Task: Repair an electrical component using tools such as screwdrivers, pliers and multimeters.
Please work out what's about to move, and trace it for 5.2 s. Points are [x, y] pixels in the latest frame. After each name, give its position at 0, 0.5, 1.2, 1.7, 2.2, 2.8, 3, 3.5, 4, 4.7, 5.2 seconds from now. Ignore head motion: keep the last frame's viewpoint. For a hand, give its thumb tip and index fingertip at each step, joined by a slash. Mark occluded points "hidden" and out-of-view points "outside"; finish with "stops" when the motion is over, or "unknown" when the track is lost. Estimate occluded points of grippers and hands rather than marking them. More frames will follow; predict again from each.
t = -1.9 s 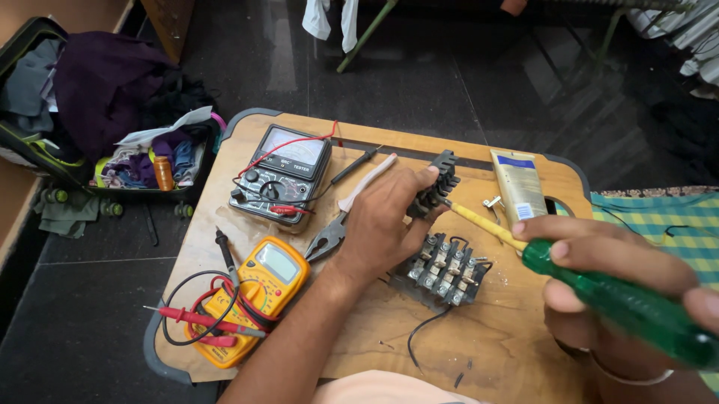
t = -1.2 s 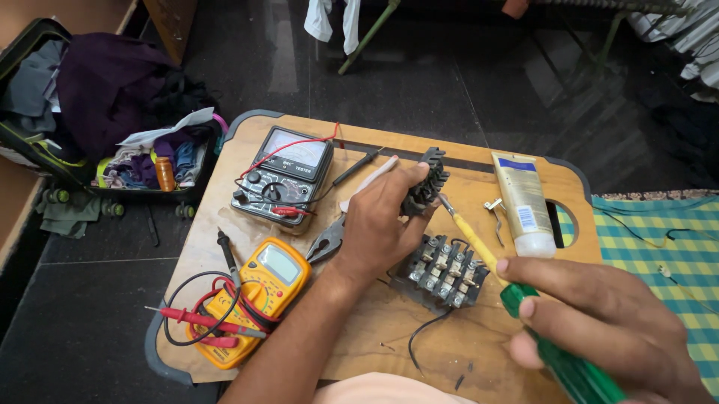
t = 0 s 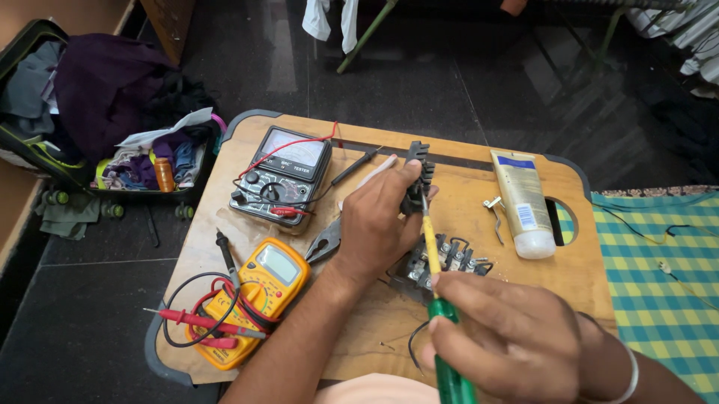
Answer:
green-handled screwdriver with yellow shaft: [443, 310] [613, 254] [457, 221] [464, 217] [515, 220] [517, 248] [519, 235] [493, 246] [482, 255] [552, 240] [632, 267]
black slotted plastic contactor cover: [419, 176] [414, 175] [435, 172] [444, 173] [431, 175] [420, 171] [421, 171] [438, 190] [437, 219] [446, 199] [431, 179]
left hand: [433, 193]/[421, 168] [434, 191]/[407, 163] [428, 202]/[431, 172] [424, 202]/[438, 179] [448, 199]/[422, 167] [438, 194]/[405, 160] [439, 194]/[413, 158] [436, 208]/[437, 167] [430, 235]/[459, 206] [450, 228]/[450, 184] [438, 205]/[425, 159]
right hand: [425, 346]/[440, 320] [558, 252]/[636, 276] [430, 209]/[439, 193] [448, 215]/[447, 198] [466, 195]/[480, 196] [472, 223]/[480, 217] [470, 195]/[488, 199] [449, 233]/[441, 199] [485, 244]/[452, 232] [490, 244]/[528, 224] [594, 299]/[597, 277]

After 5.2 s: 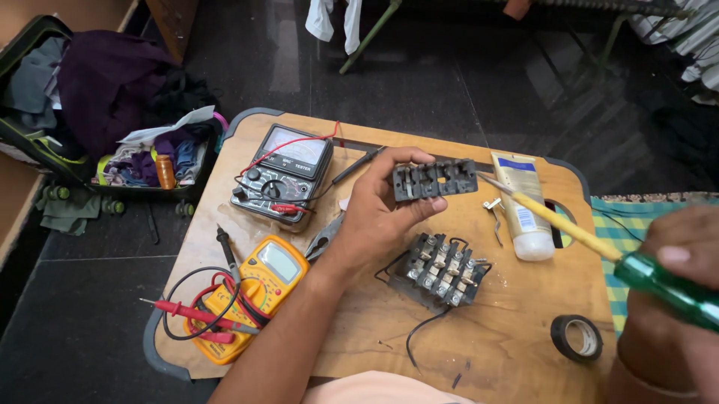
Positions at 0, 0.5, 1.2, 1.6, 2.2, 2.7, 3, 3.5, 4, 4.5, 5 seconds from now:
green-handled screwdriver with yellow shaft: [635, 269] [548, 279] [469, 284] [534, 277] [517, 275] [483, 289] [485, 298] [560, 276] [526, 241] [552, 242] [543, 265]
black slotted plastic contactor cover: [435, 180] [434, 180] [422, 168] [414, 165] [424, 170] [423, 168] [422, 169] [414, 162] [395, 149] [396, 152] [405, 157]
left hand: [442, 206]/[429, 160] [442, 206]/[431, 161] [430, 187]/[416, 150] [426, 184]/[409, 147] [434, 194]/[420, 153] [432, 191]/[418, 150] [433, 194]/[422, 152] [425, 187]/[409, 145] [408, 173]/[382, 135] [411, 174]/[385, 136] [420, 180]/[398, 141]
right hand: [596, 301]/[599, 279] [556, 369]/[564, 276] [437, 351]/[460, 289] [509, 335]/[531, 288] [509, 342]/[511, 285] [453, 358]/[475, 299] [457, 368]/[476, 315] [541, 321]/[567, 288] [472, 224]/[488, 222] [496, 213]/[507, 225] [553, 279]/[547, 270]

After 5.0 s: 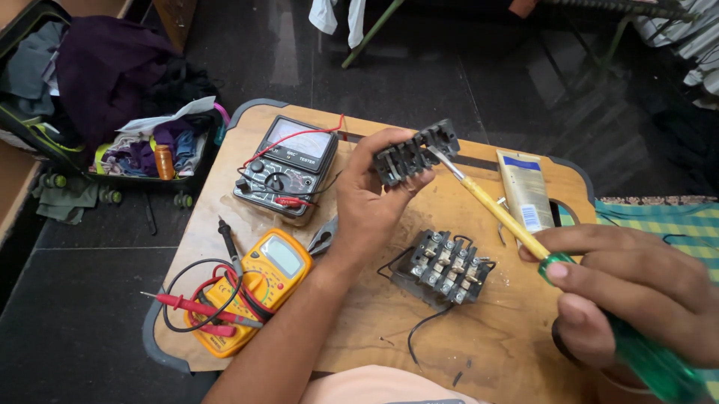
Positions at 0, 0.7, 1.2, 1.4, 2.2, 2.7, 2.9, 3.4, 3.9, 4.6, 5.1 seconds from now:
green-handled screwdriver with yellow shaft: [554, 265] [523, 277] [530, 265] [516, 264] [565, 282] [532, 270] [526, 268] [561, 284] [537, 271] [537, 286] [576, 230]
black slotted plastic contactor cover: [416, 153] [421, 158] [424, 159] [423, 159] [420, 158] [427, 162] [427, 164] [416, 153] [428, 164] stops
left hand: [430, 176]/[409, 136] [436, 181]/[419, 142] [439, 185]/[421, 143] [437, 182]/[418, 142] [430, 180]/[412, 139] [440, 185]/[421, 144] [440, 186]/[423, 146] [427, 176]/[406, 135] [440, 190]/[425, 149] stops
right hand: [564, 279]/[558, 269] [504, 313]/[510, 289] [518, 284]/[531, 272] [505, 284]/[519, 273] [563, 318]/[564, 288] [518, 302]/[527, 275] [514, 291]/[526, 272] [557, 323]/[562, 290] [539, 285]/[547, 277] [530, 297]/[547, 290] [533, 198]/[536, 206]

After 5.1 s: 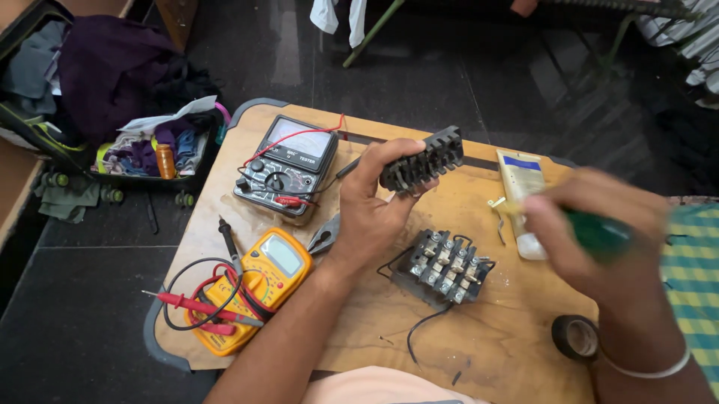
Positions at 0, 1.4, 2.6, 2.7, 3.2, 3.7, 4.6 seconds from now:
green-handled screwdriver with yellow shaft: [575, 228] [470, 210] [596, 183] [614, 186] [623, 189] [664, 194] [586, 191]
black slotted plastic contactor cover: [422, 159] [445, 206] [520, 180] [536, 190] [561, 180] [577, 190] [545, 159]
beige tube with white cap: [525, 196] [525, 196] [522, 231] [518, 212] stops
left hand: [436, 184]/[420, 145] [430, 187]/[420, 168] [433, 182]/[420, 207] [441, 183]/[432, 200] [465, 196]/[465, 189] [582, 238]/[581, 197] [479, 152]/[484, 142]
right hand: [532, 196]/[535, 204] [461, 226]/[456, 198] [557, 175]/[565, 139] [590, 180]/[572, 144] [620, 173]/[588, 136] [616, 210]/[610, 149] [597, 155]/[587, 127]

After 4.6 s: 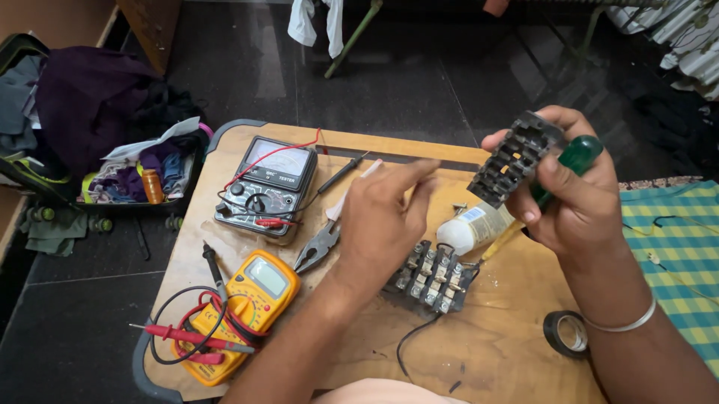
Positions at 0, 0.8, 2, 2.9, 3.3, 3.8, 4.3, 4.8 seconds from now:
green-handled screwdriver with yellow shaft: [547, 193] [552, 181] [640, 214] [628, 257] [478, 298] [478, 300] [459, 294] [459, 294]
black slotted plastic contactor cover: [513, 160] [534, 155] [431, 210] stops
contactor body with metal terminals and black wires: [433, 279] [433, 279] [433, 279] [435, 284] [414, 272] [407, 269] [408, 276] [402, 270]
left hand: [437, 166]/[441, 155] [507, 214]/[493, 164] [449, 230]/[433, 214] [447, 327]/[429, 266] [430, 312]/[405, 257] [414, 292]/[407, 253] [416, 304]/[400, 243] [416, 292]/[397, 239]
right hand: [553, 158]/[542, 131] [579, 150]/[553, 125] [702, 195]/[655, 181] [624, 277]/[606, 258] [476, 313]/[475, 293] [463, 313]/[458, 288] [438, 279]/[427, 254] [435, 266]/[416, 257]

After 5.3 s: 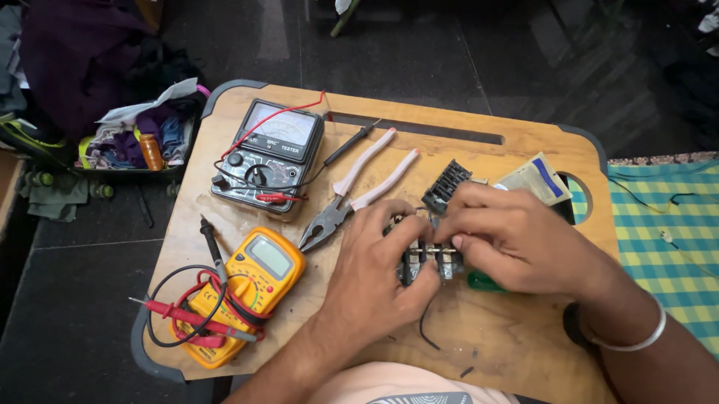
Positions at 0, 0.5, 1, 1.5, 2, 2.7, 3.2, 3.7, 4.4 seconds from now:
left hand: [428, 267]/[426, 234] [430, 260]/[433, 236] [441, 265]/[444, 236] [430, 269]/[435, 239] [434, 263]/[437, 243] [437, 276]/[441, 250] [441, 271]/[443, 252] [431, 273]/[429, 257] [435, 295]/[437, 266]
right hand: [469, 244]/[446, 237] [474, 248]/[458, 240] [476, 245]/[460, 239] [462, 259]/[453, 250] [455, 260]/[451, 249] [459, 258]/[460, 246] [466, 254]/[466, 245] stops

